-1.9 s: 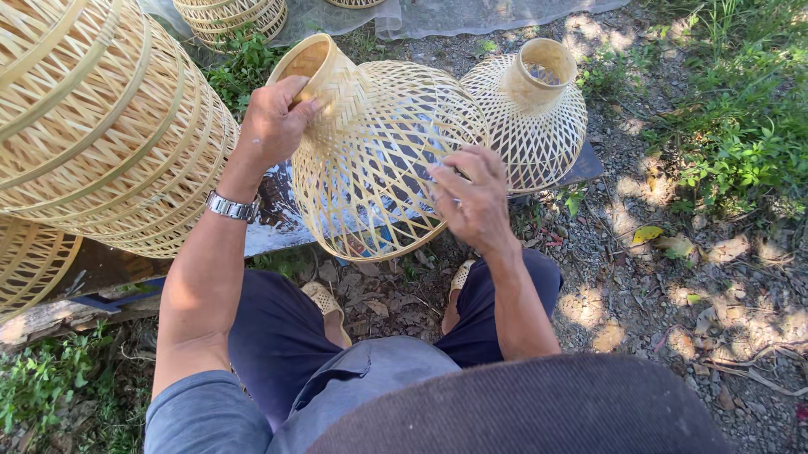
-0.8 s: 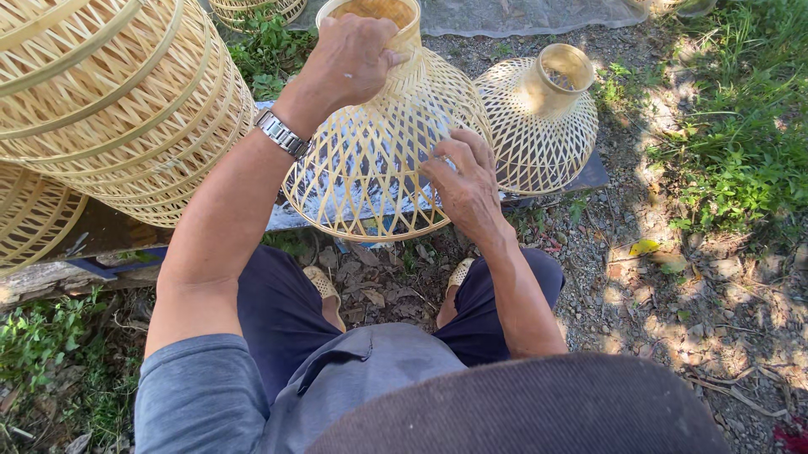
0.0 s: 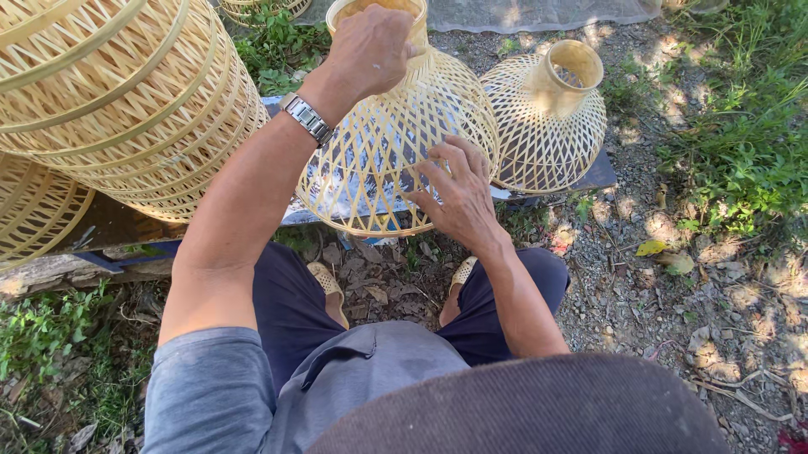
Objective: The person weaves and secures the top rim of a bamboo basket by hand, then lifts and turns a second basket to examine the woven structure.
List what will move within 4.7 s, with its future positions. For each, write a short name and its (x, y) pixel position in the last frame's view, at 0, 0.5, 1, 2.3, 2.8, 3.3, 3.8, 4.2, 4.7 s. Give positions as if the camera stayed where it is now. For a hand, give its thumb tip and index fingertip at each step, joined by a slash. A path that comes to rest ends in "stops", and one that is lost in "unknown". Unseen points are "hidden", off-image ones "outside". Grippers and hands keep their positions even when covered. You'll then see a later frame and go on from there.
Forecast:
woven bamboo basket with narrow neck: (394, 126) (394, 131) (391, 136) (396, 128) (392, 123) (396, 74) hidden hidden hidden
left hand: (416, 48)/(400, 42) (428, 56)/(409, 50) (421, 58)/(405, 52) (397, 56)/(401, 9) (395, 39)/(391, 12) (414, 16)/outside unknown
right hand: (409, 198)/(418, 170) (392, 204)/(411, 180) (395, 210)/(411, 182) (497, 180)/(487, 171) (454, 203)/(466, 179) (459, 200)/(462, 182) (439, 218)/(433, 214) (425, 230)/(419, 227) (422, 255)/(420, 251)

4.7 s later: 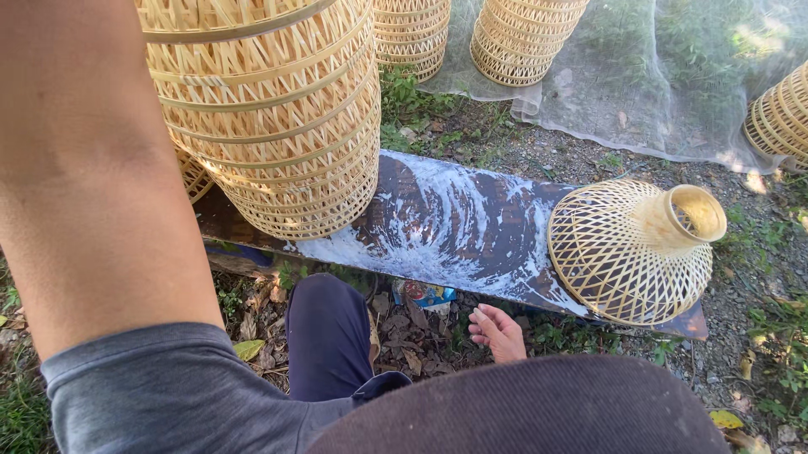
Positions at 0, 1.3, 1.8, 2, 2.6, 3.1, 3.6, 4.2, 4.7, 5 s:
woven bamboo basket with narrow neck: (633, 251) (633, 251) (633, 251) (611, 205) (604, 193) (571, 195) (540, 202) (544, 197) (537, 199) (535, 199)
left hand: (392, 42)/(402, 3) (451, 146)/(463, 111) (428, 255)/(430, 236) (424, 256)/(425, 236) (435, 245)/(437, 224) (471, 229)/(478, 214) (491, 248)/(491, 242) stops
right hand: (481, 313)/(478, 308) (512, 302)/(521, 279) (638, 225)/(672, 201) (628, 203)/(649, 181) (586, 188)/(600, 184) (567, 200)/(574, 188) (518, 279)/(523, 267) (506, 263)/(513, 258) (504, 237)/(512, 238) (506, 239)/(511, 239)

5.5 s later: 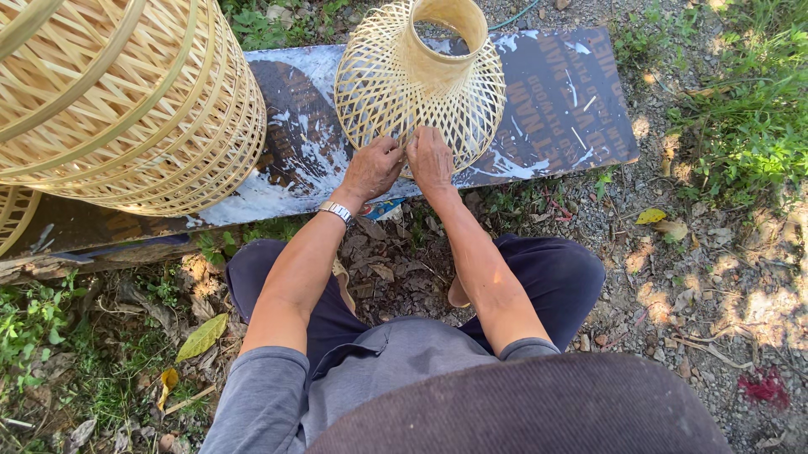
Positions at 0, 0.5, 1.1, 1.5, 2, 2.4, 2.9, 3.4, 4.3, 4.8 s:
left hand: (401, 161)/(400, 155) (400, 156)/(398, 151) (383, 146)/(379, 138) (389, 153)/(389, 140) (392, 155)/(386, 142) (405, 162)/(387, 139) (406, 160)/(388, 138) (405, 161)/(386, 138) (371, 130)/(360, 129) (368, 138)/(358, 132)
right hand: (417, 137)/(419, 135) (442, 147)/(447, 146) (426, 182)/(430, 172) (402, 177)/(410, 158) (418, 177)/(417, 172) (432, 165)/(430, 169) stops

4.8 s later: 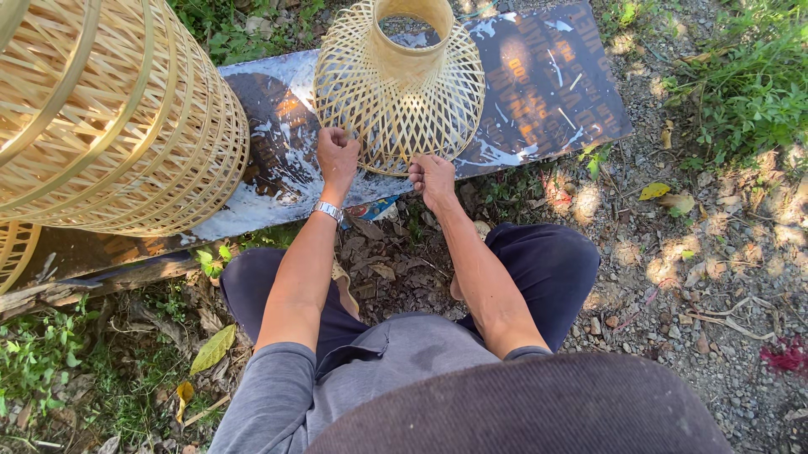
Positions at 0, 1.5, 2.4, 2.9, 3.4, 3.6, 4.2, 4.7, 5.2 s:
woven bamboo basket with narrow neck: (399, 86) (375, 93) (366, 92) stops
left hand: (353, 141)/(342, 135) (387, 74)/(384, 34) (339, 143)/(295, 123) (342, 147)/(298, 134) (344, 150)/(301, 140) (343, 150)/(301, 140) (344, 152)/(302, 142) stops
right hand: (417, 155)/(415, 161) (424, 171)/(424, 166) (379, 159)/(381, 160) (366, 174)/(369, 155) (379, 172)/(379, 155) (404, 169)/(406, 150) (409, 171)/(409, 150) stops

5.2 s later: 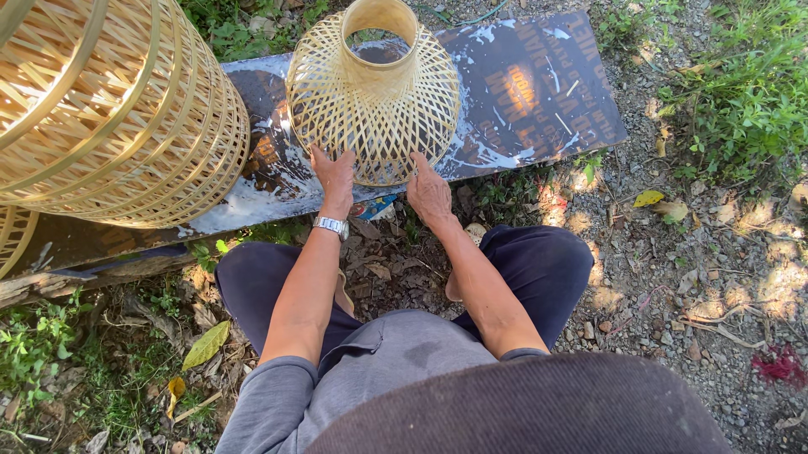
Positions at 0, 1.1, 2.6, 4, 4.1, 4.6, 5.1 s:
woven bamboo basket with narrow neck: (374, 93) (374, 94) (375, 98) (393, 82) stops
left hand: (351, 151)/(311, 142) (357, 157)/(313, 146) (334, 150)/(299, 142) (353, 117)/(317, 99) (354, 117)/(320, 99) (357, 122)/(333, 107) (363, 134)/(334, 123)
right hand: (416, 177)/(415, 153) (406, 181)/(402, 158) (420, 181)/(434, 158) (385, 164)/(387, 142) (385, 163)/(387, 143) (381, 166)/(383, 143) (391, 170)/(390, 149)

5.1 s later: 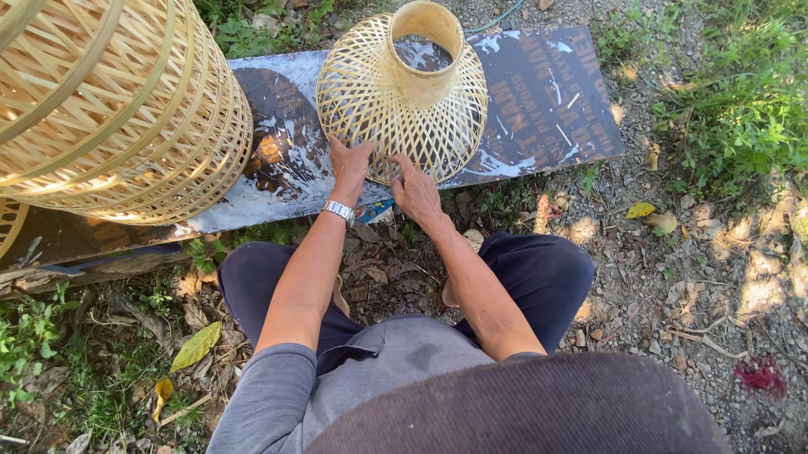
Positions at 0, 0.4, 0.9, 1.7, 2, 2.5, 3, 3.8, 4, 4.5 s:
woven bamboo basket with narrow neck: (401, 97) (403, 95) (400, 96) (402, 97) (402, 97) (402, 95) (400, 96) (403, 94) (403, 96) (420, 100)
left hand: (368, 144)/(338, 130) (369, 144)/(335, 130) (368, 145)/(337, 130) (369, 147)/(332, 132) (369, 148)/(330, 134) (370, 146)/(329, 132) (370, 147)/(329, 134) (373, 148)/(331, 133) (375, 148)/(332, 133) (397, 159)/(358, 151)
right hand: (395, 182)/(394, 160) (397, 182)/(395, 160) (397, 181)/(395, 161) (413, 186)/(414, 163) (413, 189)/(414, 164) (441, 179)/(450, 154) (440, 179)/(453, 152) (403, 184)/(405, 160) (398, 183)/(398, 159) (427, 182)/(423, 165)

